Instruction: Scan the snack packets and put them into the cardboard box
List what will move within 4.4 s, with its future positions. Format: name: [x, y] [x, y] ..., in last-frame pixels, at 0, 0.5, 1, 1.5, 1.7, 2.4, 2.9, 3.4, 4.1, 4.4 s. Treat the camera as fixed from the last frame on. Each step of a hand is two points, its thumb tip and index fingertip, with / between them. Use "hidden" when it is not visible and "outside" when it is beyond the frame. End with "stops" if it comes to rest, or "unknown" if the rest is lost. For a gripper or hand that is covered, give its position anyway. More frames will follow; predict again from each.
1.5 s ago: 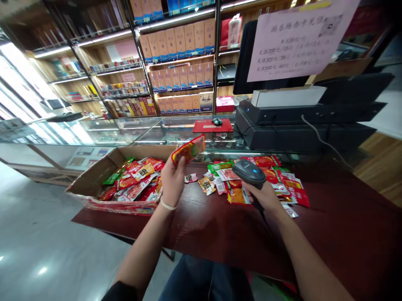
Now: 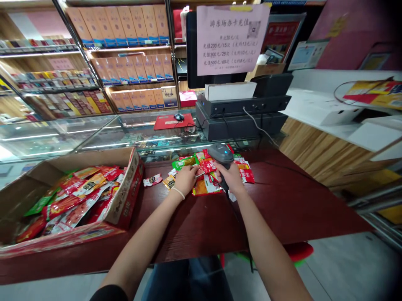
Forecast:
gray handheld barcode scanner: [220, 155] [214, 160] [196, 174] [196, 175] [197, 172] [200, 168] [201, 168] [203, 165] [201, 167] [192, 175]
white packet of dark jerky: [205, 168] [173, 160] [161, 159] [160, 159] [161, 158] [92, 172] [79, 183] stops
small yellow snack packet: [170, 181] [170, 181] [170, 181] [170, 181] [170, 181] [170, 181] [170, 181] [176, 182] [170, 173] [167, 168]
left hand: [195, 176]/[198, 169] [168, 168]/[168, 166] [165, 167]/[163, 164] [165, 167]/[163, 163] [167, 167]/[163, 163] [79, 180]/[82, 168] [152, 178]/[157, 171] [182, 190]/[176, 178] [163, 171]/[163, 173] [167, 174]/[165, 168]
right hand: [214, 162]/[218, 172] [206, 167]/[212, 176] [193, 184]/[193, 175] [193, 185]/[192, 176] [194, 183]/[193, 176] [194, 178]/[204, 185] [195, 177]/[204, 184] [197, 175]/[204, 180] [195, 177]/[201, 182] [190, 185]/[190, 178]

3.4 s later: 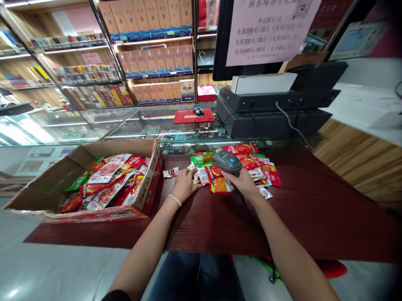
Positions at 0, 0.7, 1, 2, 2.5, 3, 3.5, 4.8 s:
gray handheld barcode scanner: [227, 163] [225, 164] [215, 172] [222, 167] [219, 168] [222, 166] [224, 165] [214, 175]
small yellow snack packet: [195, 177] [191, 167] [188, 162] [173, 152] [113, 160] hidden hidden hidden
small pink and white snack packet: [171, 173] [171, 173] [171, 173] [171, 173] [171, 173] [171, 173] [185, 171] [186, 167]
left hand: [200, 186]/[194, 173] [184, 165]/[183, 167] [188, 169]/[186, 162] [167, 158]/[165, 154] [115, 161]/[119, 156] [184, 173]/[185, 165] [186, 170]/[185, 170] [184, 168]/[185, 165]
right hand: [221, 172]/[227, 178] [218, 174]/[224, 179] [212, 182]/[212, 175] [216, 177]/[217, 176] [214, 178]/[222, 184] [216, 176]/[221, 181] [217, 177]/[225, 182] [212, 186]/[212, 182]

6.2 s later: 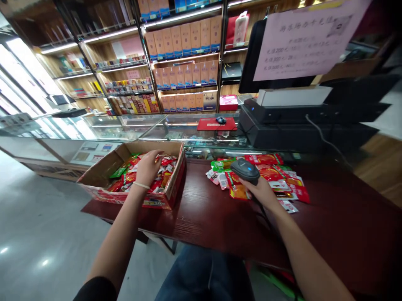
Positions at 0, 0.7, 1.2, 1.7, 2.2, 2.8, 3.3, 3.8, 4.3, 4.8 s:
gray handheld barcode scanner: [246, 171] [303, 161] [316, 161] [276, 163] [243, 173] [248, 171] [255, 168] [254, 169] [286, 161] [328, 166]
red snack packet with white barcode strip: [271, 174] [271, 174] [273, 173] [221, 166] [216, 160] [216, 163] [185, 140] [149, 157] [141, 159] [141, 159]
white packet of dark jerky: hidden hidden hidden [275, 174] [275, 174] [275, 174] [275, 174] [275, 174] [275, 174] [284, 178]
left hand: [162, 158]/[165, 153] [252, 179]/[255, 173] [264, 180]/[264, 172] [222, 166]/[220, 165] [214, 167]/[212, 163] [214, 167]/[214, 163] [182, 148]/[182, 138] [154, 155]/[153, 148] [226, 167]/[229, 161] [281, 187]/[280, 172]
right hand: [239, 180]/[241, 183] [290, 166]/[293, 177] [303, 166]/[303, 175] [265, 169]/[269, 181] [240, 182]/[240, 172] [242, 180]/[241, 176] [247, 176]/[253, 188] [245, 177]/[252, 187] [275, 169]/[280, 182] [313, 169]/[313, 176]

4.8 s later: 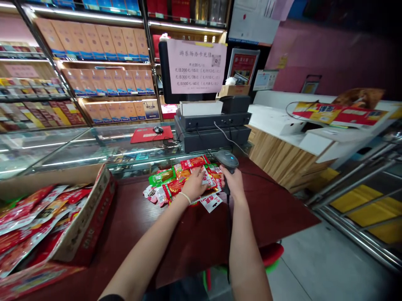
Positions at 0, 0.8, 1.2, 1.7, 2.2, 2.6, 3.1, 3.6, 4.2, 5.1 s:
gray handheld barcode scanner: [227, 161] [219, 160] [181, 175] [177, 179] [182, 175] [182, 176] [180, 177] [193, 168] [228, 160] [196, 167]
white packet of dark jerky: [207, 177] [167, 177] [152, 179] [151, 178] [151, 175] [55, 189] [70, 200] [75, 196] stops
orange snack packet with red border: hidden [197, 180] [197, 180] [197, 180] hidden hidden hidden hidden [202, 180] [153, 176]
left hand: [208, 185]/[206, 172] [156, 180]/[158, 178] [142, 184]/[143, 183] [141, 183]/[142, 183] [142, 182]/[143, 179] [33, 204]/[36, 185] [52, 204]/[59, 193] [155, 186]/[159, 179] [202, 194]/[204, 182] [149, 184]/[152, 179]
right hand: [220, 166]/[222, 171] [210, 166]/[212, 170] [176, 182]/[184, 191] [171, 188]/[181, 195] [176, 183]/[183, 194] [174, 184]/[180, 191] [173, 187]/[180, 192] [186, 177]/[189, 179] [219, 166]/[221, 167] [189, 176]/[191, 179]

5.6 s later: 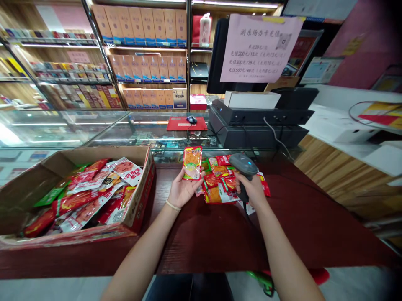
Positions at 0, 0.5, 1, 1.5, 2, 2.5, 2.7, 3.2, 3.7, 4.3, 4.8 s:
gray handheld barcode scanner: [243, 165] [243, 166] [239, 167] [223, 176] [228, 172] [234, 169] [239, 167] [276, 163] [292, 164] [263, 163] [219, 176]
orange snack packet with red border: [192, 163] [188, 165] [193, 170] [190, 169] [195, 160] [113, 170] stops
red snack packet with white barcode strip: [222, 161] [222, 161] [222, 161] [222, 161] [222, 161] [222, 161] [222, 161] [222, 161] [235, 160] [196, 167] [193, 167]
left hand: [185, 168]/[198, 167] [173, 166]/[196, 164] [190, 173]/[188, 170] [188, 173]/[186, 171] [185, 167]/[185, 158] [100, 167]/[98, 155] [101, 166]/[104, 158] [207, 163]/[209, 155] [228, 164]/[232, 158] [199, 172]/[197, 170] [192, 174]/[191, 174]
right hand: [234, 173]/[235, 176] [234, 173]/[235, 175] [230, 176]/[234, 182] [219, 187]/[218, 183] [222, 182]/[229, 192] [226, 177]/[230, 185] [229, 175]/[232, 180] [264, 168]/[265, 170] [279, 168]/[278, 171] [252, 170]/[252, 175] [216, 188]/[217, 183]

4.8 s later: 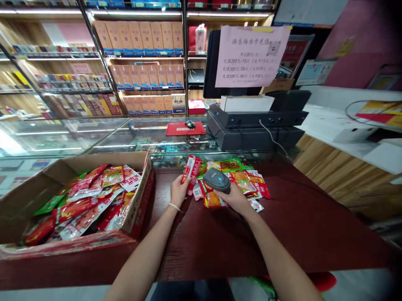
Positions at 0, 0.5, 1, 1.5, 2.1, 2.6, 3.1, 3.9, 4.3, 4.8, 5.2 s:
gray handheld barcode scanner: [217, 180] [220, 178] [227, 174] [229, 175] [237, 170] [269, 165] [275, 165] [211, 207] [218, 216] [194, 205] [170, 198]
red snack packet with white barcode strip: [192, 171] [192, 171] [185, 161] [112, 177] hidden hidden hidden hidden hidden hidden hidden
orange snack packet with red border: [244, 181] [244, 181] [244, 181] hidden hidden [244, 182] [244, 183] [181, 187] [182, 186] [104, 170] [98, 187]
left hand: [191, 178]/[190, 178] [191, 178]/[190, 177] [181, 171]/[182, 165] [107, 174]/[110, 168] [161, 173]/[163, 166] [242, 190]/[241, 182] [243, 191]/[248, 186] [179, 194]/[178, 188] [180, 195]/[177, 189] [83, 194]/[88, 174] [94, 199]/[104, 188]
right hand: [214, 191]/[215, 187] [216, 189]/[218, 186] [220, 183]/[227, 195] [220, 183]/[227, 194] [229, 178]/[234, 187] [260, 172]/[262, 177] [266, 171]/[266, 175] [206, 220]/[211, 205] [211, 231]/[217, 224] [181, 221]/[194, 236] [159, 215]/[173, 228]

